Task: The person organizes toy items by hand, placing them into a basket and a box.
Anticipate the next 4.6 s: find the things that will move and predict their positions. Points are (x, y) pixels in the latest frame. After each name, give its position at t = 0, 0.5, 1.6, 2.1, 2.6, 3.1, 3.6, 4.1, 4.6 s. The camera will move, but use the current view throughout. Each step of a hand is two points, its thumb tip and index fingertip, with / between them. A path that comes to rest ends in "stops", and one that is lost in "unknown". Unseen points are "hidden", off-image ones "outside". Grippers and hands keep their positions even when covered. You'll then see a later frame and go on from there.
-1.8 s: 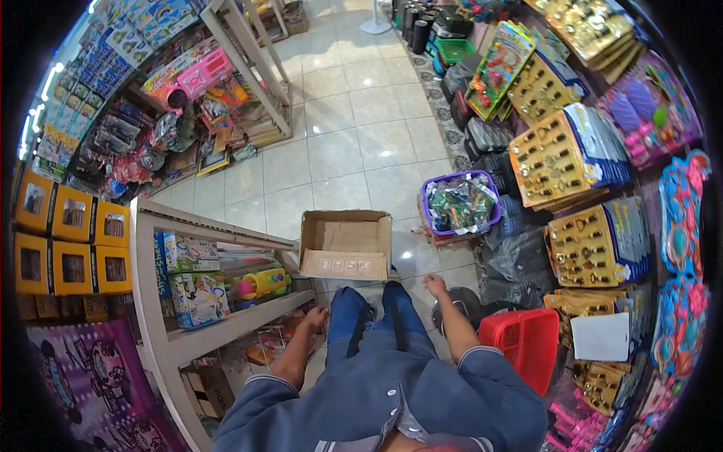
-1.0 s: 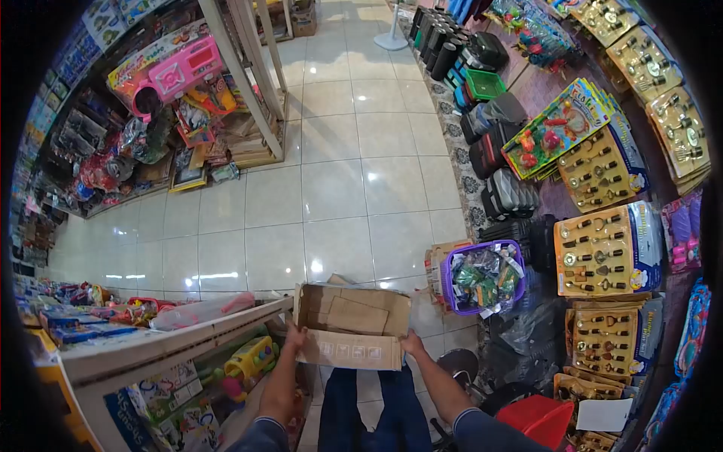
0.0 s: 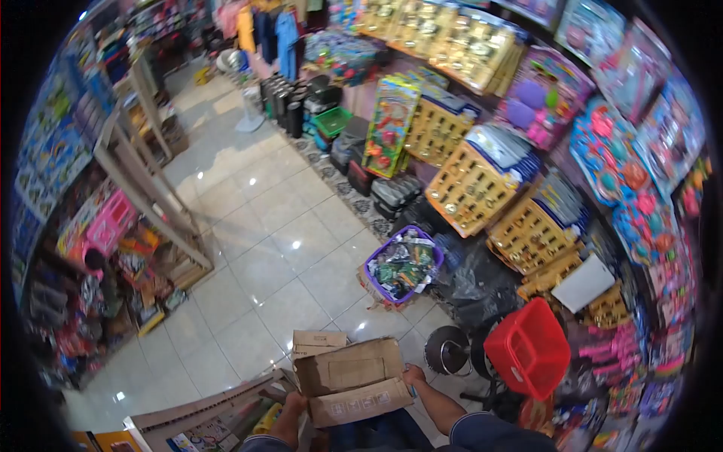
large open cardboard box: (351, 381) (401, 397) outside (547, 447) (567, 423) (572, 415) (576, 411) (574, 409) (590, 418)
left hand: (308, 392)/(302, 395) (361, 383)/(349, 379) (494, 441)/(494, 437) (537, 420)/(536, 417) (556, 401)/(552, 398) (559, 399)/(560, 392) (561, 412)/(563, 403) (557, 412)/(560, 400) (578, 415)/(583, 405)
right hand: (401, 370)/(406, 364) (437, 416)/(437, 416) outside outside (574, 449)/(573, 449) (573, 434)/(574, 434) (568, 434)/(569, 430) (568, 433)/(567, 430) (589, 435)/(588, 435)

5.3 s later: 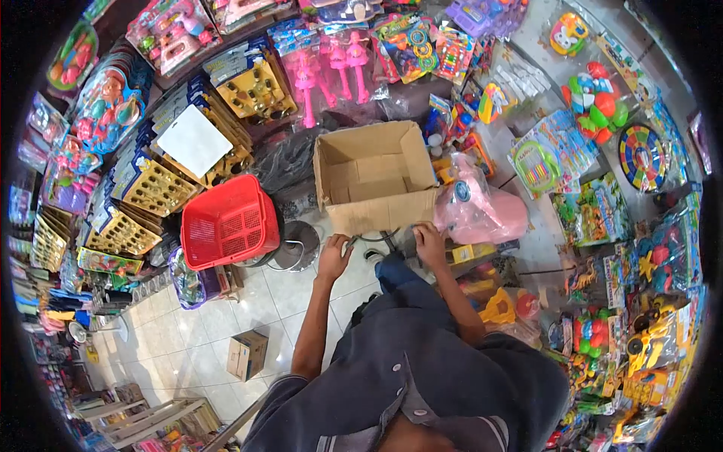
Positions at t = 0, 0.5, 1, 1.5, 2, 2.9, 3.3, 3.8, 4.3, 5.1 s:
large open cardboard box: (375, 175) (374, 172) (372, 175) (367, 177) (362, 179) (360, 158) (364, 167) (372, 173) (368, 177) (355, 169)
left hand: (352, 248)/(350, 240) (351, 219)/(350, 219) (392, 177)/(392, 178) (382, 204)/(380, 203) (400, 191)/(398, 192) (409, 154)/(415, 144) (380, 200)/(387, 185) (377, 207)/(390, 193) (364, 194)/(364, 190) (180, 236)/(174, 236)
right hand: (417, 231)/(417, 229) (398, 193)/(399, 192) (423, 178)/(434, 162) (427, 179)/(426, 157) (420, 178)/(421, 163) (413, 168)/(418, 150) (418, 177)/(424, 164) (426, 172)/(432, 159) (395, 162)/(398, 156) (255, 212)/(258, 203)

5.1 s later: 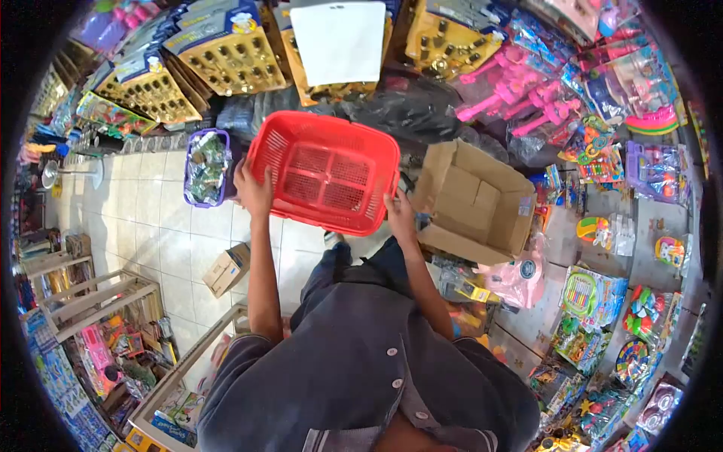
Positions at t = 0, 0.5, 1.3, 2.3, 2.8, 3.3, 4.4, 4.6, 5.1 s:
red plastic basket: (323, 173) (321, 172) (244, 244) (210, 287) (208, 287) (219, 287) stops
left hand: (263, 166)/(251, 160) (246, 193)/(244, 196) (216, 295)/(225, 294) (197, 312)/(202, 308) (200, 312)/(203, 309) (239, 296)/(244, 294) (171, 200)/(176, 204) (173, 199)/(177, 201) (175, 170)/(175, 171)
right hand: (385, 196)/(391, 186) (387, 171)/(394, 163) (213, 230)/(215, 225) (183, 291)/(192, 283) (202, 296)/(205, 291) (240, 235)/(242, 236) (281, 223)/(287, 227) (273, 220)/(277, 222) (165, 204)/(169, 203)

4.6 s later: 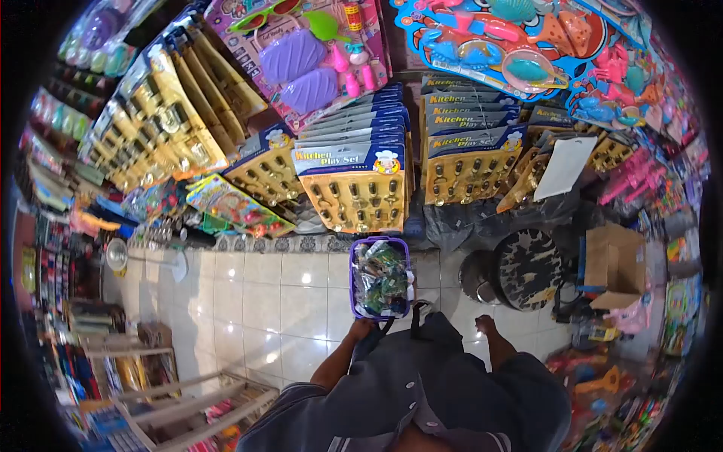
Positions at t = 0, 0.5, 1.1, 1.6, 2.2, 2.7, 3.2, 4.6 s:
purple basket of packaged toys: (381, 278) (381, 278) (381, 278) (383, 278) (383, 276) (382, 283) (396, 315) (568, 304)
left hand: (373, 320)/(373, 321) (340, 282)/(338, 283) (381, 248)/(379, 238) (374, 245)/(374, 242) (371, 272)/(371, 270) (374, 279)/(372, 280) (379, 293)/(368, 302) (567, 301)/(557, 306)
right hand: (474, 323)/(475, 324) (353, 325)/(354, 323) (380, 314)/(381, 312) (383, 314)/(380, 316) (385, 313)/(383, 315) (394, 308)/(391, 309) (407, 339)/(422, 327) (581, 315)/(595, 302)

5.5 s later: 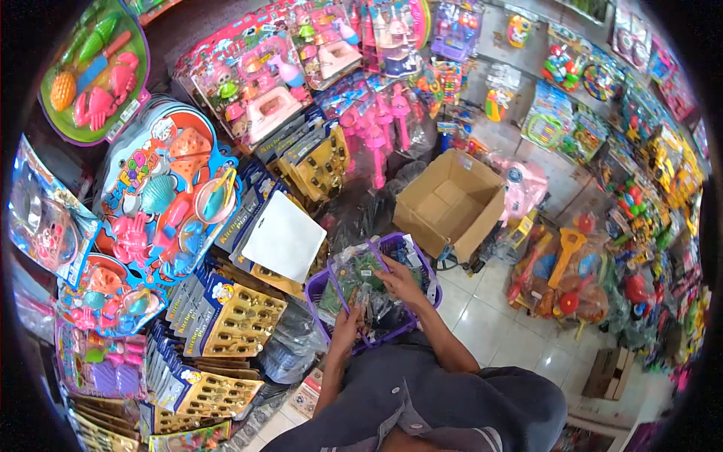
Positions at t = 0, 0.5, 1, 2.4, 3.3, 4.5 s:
green toy in clear bag: hidden hidden (340, 292) (331, 291) (346, 315) (498, 279)
dark blue toy in clear bag: hidden hidden (388, 305) (393, 308) (412, 315) (522, 296)
left hand: (356, 305)/(359, 312) (318, 310)/(321, 316) (338, 320)/(312, 318) (339, 316)/(333, 303) (356, 325)/(336, 305) (507, 284)/(486, 271)
right hand: (377, 275)/(376, 255) (414, 250)/(412, 233) (410, 261)/(420, 242) (383, 325)/(400, 301) (414, 328)/(426, 305) (543, 297)/(527, 293)

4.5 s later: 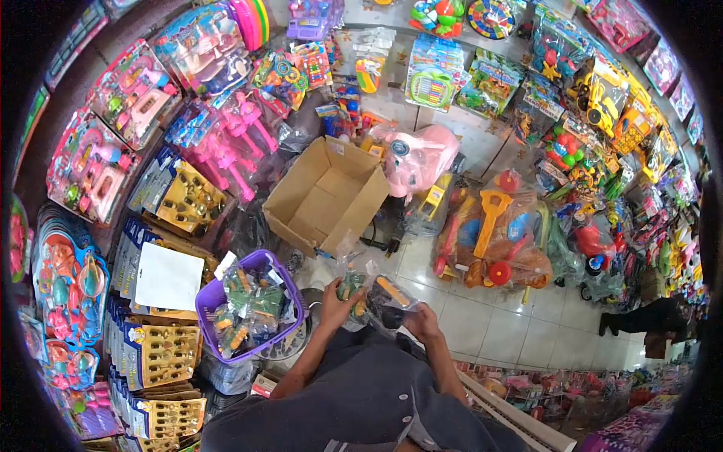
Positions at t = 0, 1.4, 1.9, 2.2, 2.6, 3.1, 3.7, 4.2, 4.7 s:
large open cardboard box: (327, 197) (327, 197) (327, 197) (327, 197) (327, 197) (321, 190) (317, 187) (321, 181) (326, 187)
green toy in clear bag: (352, 288) (309, 225) (303, 227) (302, 220) stops
dark blue toy in clear bag: (392, 301) (358, 173) (338, 187) (332, 206) (316, 201) stops
left hand: (361, 294)/(340, 279) (316, 213)/(312, 225) (312, 215)/(298, 229) (307, 215)/(309, 221) (311, 220)/(316, 223) (327, 219)/(329, 225) (324, 209)/(324, 209) (322, 205)/(325, 204) (342, 269)/(346, 267)
right hand: (415, 302)/(397, 298) (363, 149)/(352, 155) (337, 164)/(333, 172) (323, 192)/(324, 189) (317, 202)/(321, 198) (348, 211)/(345, 203) (357, 204)/(353, 206) (367, 195)/(361, 192) (362, 277)/(360, 271)

